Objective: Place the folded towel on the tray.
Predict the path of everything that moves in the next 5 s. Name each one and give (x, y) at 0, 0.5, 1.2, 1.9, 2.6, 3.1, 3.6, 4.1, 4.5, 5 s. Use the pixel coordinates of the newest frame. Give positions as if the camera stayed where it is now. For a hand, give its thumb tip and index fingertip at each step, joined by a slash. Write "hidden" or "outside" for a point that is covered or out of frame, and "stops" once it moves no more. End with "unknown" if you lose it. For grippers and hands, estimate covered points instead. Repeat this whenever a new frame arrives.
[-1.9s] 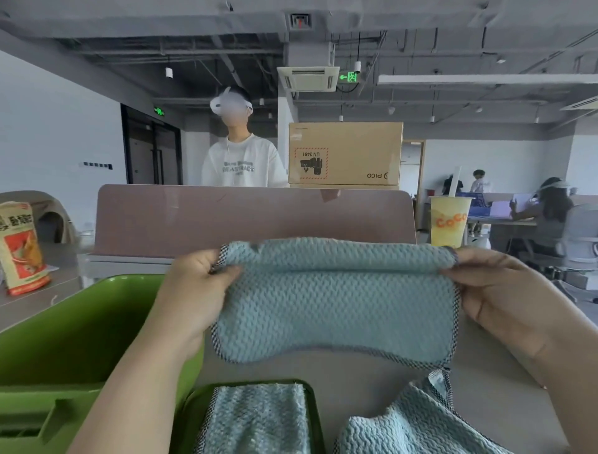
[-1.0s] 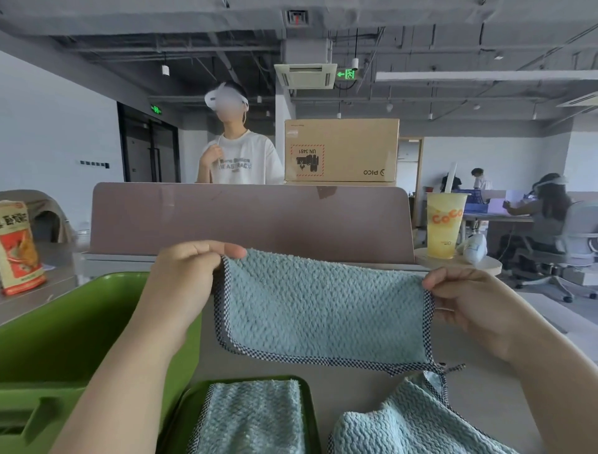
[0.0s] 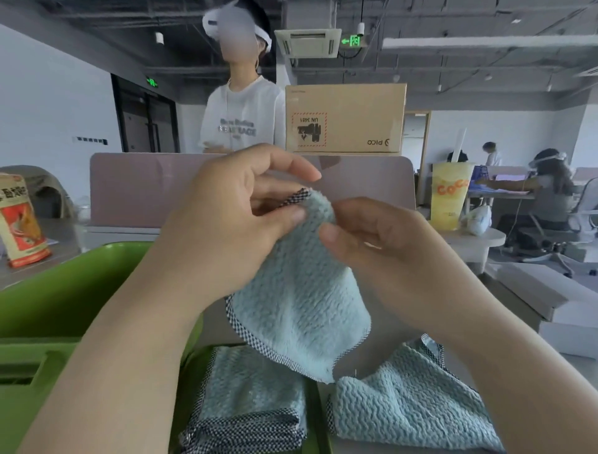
teal towel with checkered trim: (301, 290) (317, 301) (268, 293) (260, 277) (335, 324) (332, 307) (340, 317) (329, 296) (336, 301) (319, 306)
left hand: (310, 213)/(328, 180) (338, 197)/(336, 190) (258, 176)/(259, 169) (244, 154)/(242, 141) (222, 215)/(272, 243) (322, 223)/(323, 207) (308, 213)/(315, 201) (294, 213)/(299, 193) (303, 212)/(318, 202) (281, 195)/(287, 201)
right hand: (317, 227)/(308, 222) (326, 210)/(321, 223) (300, 294)/(320, 306) (317, 324)/(317, 321) (336, 238)/(314, 241) (351, 241)/(343, 248) (348, 253)/(332, 249) (358, 250)/(347, 242) (359, 243)/(351, 246) (364, 228)/(351, 222)

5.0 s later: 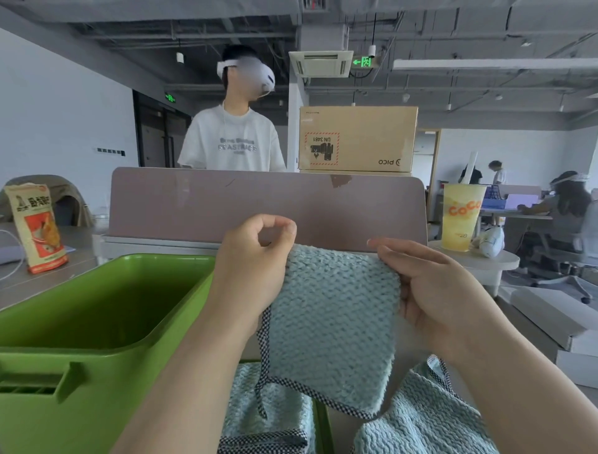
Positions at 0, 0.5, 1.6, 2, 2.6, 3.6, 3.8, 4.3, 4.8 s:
teal towel with checkered trim: (332, 328) (324, 296) (350, 293) (340, 280) (333, 261) (269, 367) (270, 383) (259, 388) (261, 393)
left hand: (297, 216)/(303, 222) (309, 236)/(306, 211) (325, 231)/(322, 218) (302, 214)/(316, 215) (311, 232)/(314, 227) (239, 325)/(240, 352) (246, 358)/(226, 329) (229, 375)/(233, 356) (232, 377)/(234, 359)
right hand: (377, 251)/(365, 244) (371, 261)/(365, 234) (392, 233)/(381, 232) (366, 243)/(348, 251) (368, 245)/(356, 266) (306, 327)/(301, 354) (301, 361)/(294, 365) (285, 377)/(297, 352) (286, 389)/(304, 359)

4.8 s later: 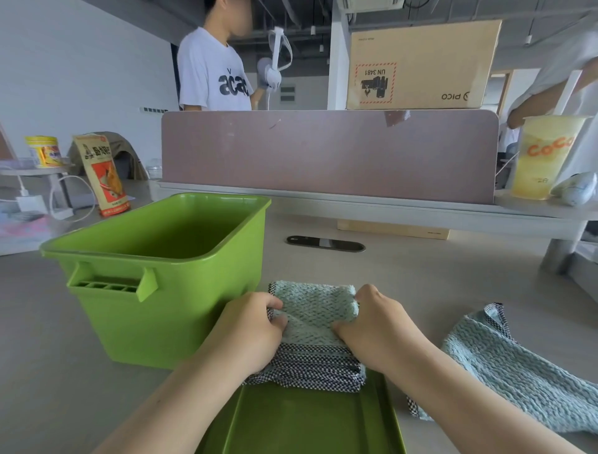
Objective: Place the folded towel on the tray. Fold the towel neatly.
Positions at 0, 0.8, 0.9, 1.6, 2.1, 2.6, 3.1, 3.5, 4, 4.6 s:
teal towel with checkered trim: (313, 318) (311, 331) (311, 332) (318, 333) (324, 327) stops
teal towel with checkered trim: (512, 373) (512, 373) (512, 373) (512, 373) outside outside (472, 226) (441, 213) (477, 208) (453, 242)
left hand: (284, 303)/(285, 290) (301, 315)/(307, 284) (299, 314)/(302, 284) (295, 324)/(300, 289) (499, 379)/(497, 343) (551, 343)/(550, 363) (391, 169)/(423, 169) (405, 191)/(412, 204) (385, 151)/(398, 195) (382, 225)/(364, 225)
right hand: (336, 319)/(352, 295) (315, 317)/(314, 287) (317, 318)/(319, 288) (330, 313)/(328, 293) (540, 411)/(537, 389) outside (407, 211)/(421, 236) (415, 184)/(408, 209) (479, 204)/(497, 204) (491, 193)/(482, 199)

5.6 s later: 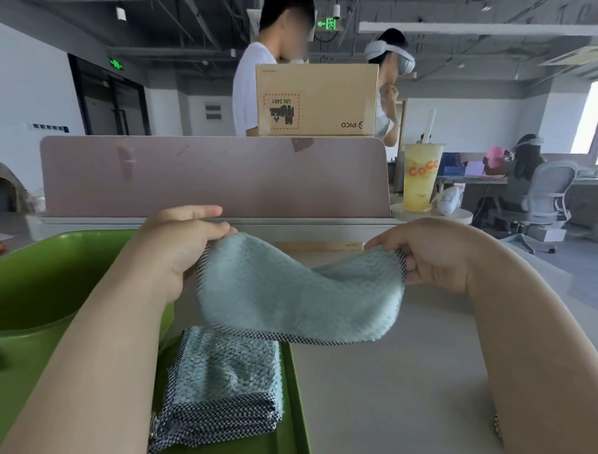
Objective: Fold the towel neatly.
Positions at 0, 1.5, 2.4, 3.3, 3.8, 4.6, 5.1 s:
teal towel with checkered trim: (301, 295) (321, 269) (310, 253) (299, 260) (316, 316) (319, 285) (318, 300)
left hand: (230, 231)/(229, 211) (239, 229)/(234, 223) (238, 209)/(226, 189) (250, 196)/(245, 180) (305, 218)/(307, 189) (295, 221)/(297, 199) (292, 227)/(311, 198)
right hand: (385, 252)/(361, 253) (405, 229)/(401, 227) (407, 220)/(401, 217) (391, 254)/(387, 260) (291, 246)/(280, 231) (337, 221)/(327, 176) (325, 207)/(324, 204)

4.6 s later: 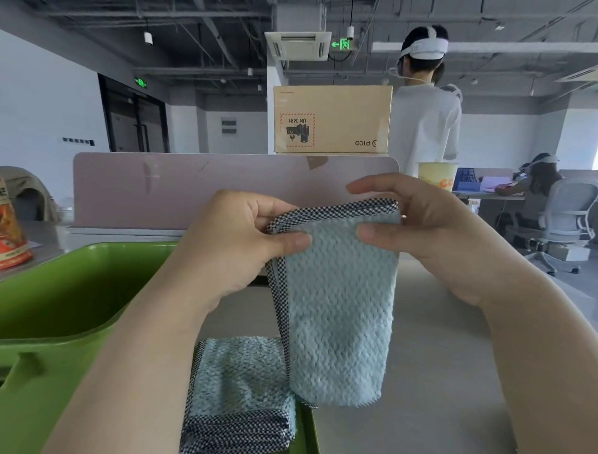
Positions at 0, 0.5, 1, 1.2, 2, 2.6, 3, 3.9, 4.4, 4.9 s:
teal towel with checkered trim: (336, 304) (335, 319) (340, 314) (339, 314) (340, 333) (327, 333) (336, 320) (334, 318) (312, 320) (280, 264)
left hand: (313, 241)/(316, 220) (309, 246)/(328, 219) (321, 239)/(350, 212) (317, 243)/(351, 212) (299, 223)/(341, 194) (303, 236)/(343, 195) (292, 226)/(326, 209) (327, 224)/(331, 215) (312, 211)/(302, 217) (261, 163)/(257, 171)
right hand: (354, 242)/(345, 199) (342, 228)/(342, 225) (322, 221)/(324, 218) (320, 219)/(320, 214) (310, 228)/(314, 222) (327, 230)/(331, 238) (360, 201)/(355, 206) (330, 214)/(324, 226) (316, 249)/(311, 254) (339, 306)/(355, 313)

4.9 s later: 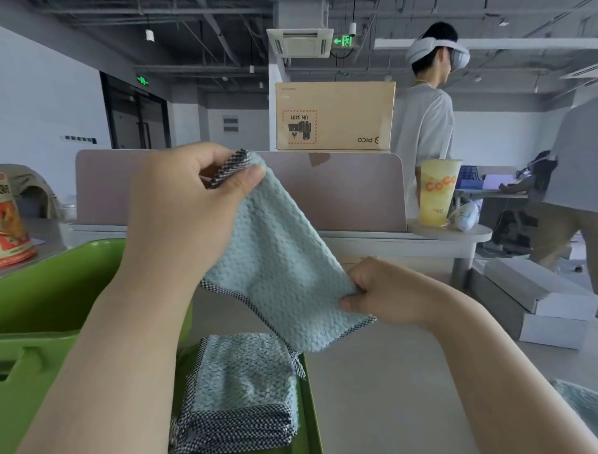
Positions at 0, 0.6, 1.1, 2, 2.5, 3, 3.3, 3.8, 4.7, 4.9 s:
teal towel with checkered trim: (283, 260) (323, 303) (337, 291) (317, 251) (327, 244) (344, 233) (335, 233) (317, 242) (299, 273) (292, 256)
left hand: (264, 158)/(260, 166) (297, 171)/(295, 177) (298, 189)/(313, 218) (292, 203)/(294, 178) (293, 197)/(285, 195) (333, 248)/(328, 243) (304, 218)/(299, 204) (317, 192)/(319, 195) (286, 188)/(286, 191) (253, 174)/(257, 177)
right hand: (342, 303)/(358, 310) (306, 267)/(302, 278) (348, 217)/(332, 220) (360, 211)/(360, 186) (378, 194)/(368, 189) (390, 208)/(371, 194) (385, 230)/(368, 220) (337, 191)/(329, 216) (320, 229)/(337, 246) (343, 215)/(336, 231)

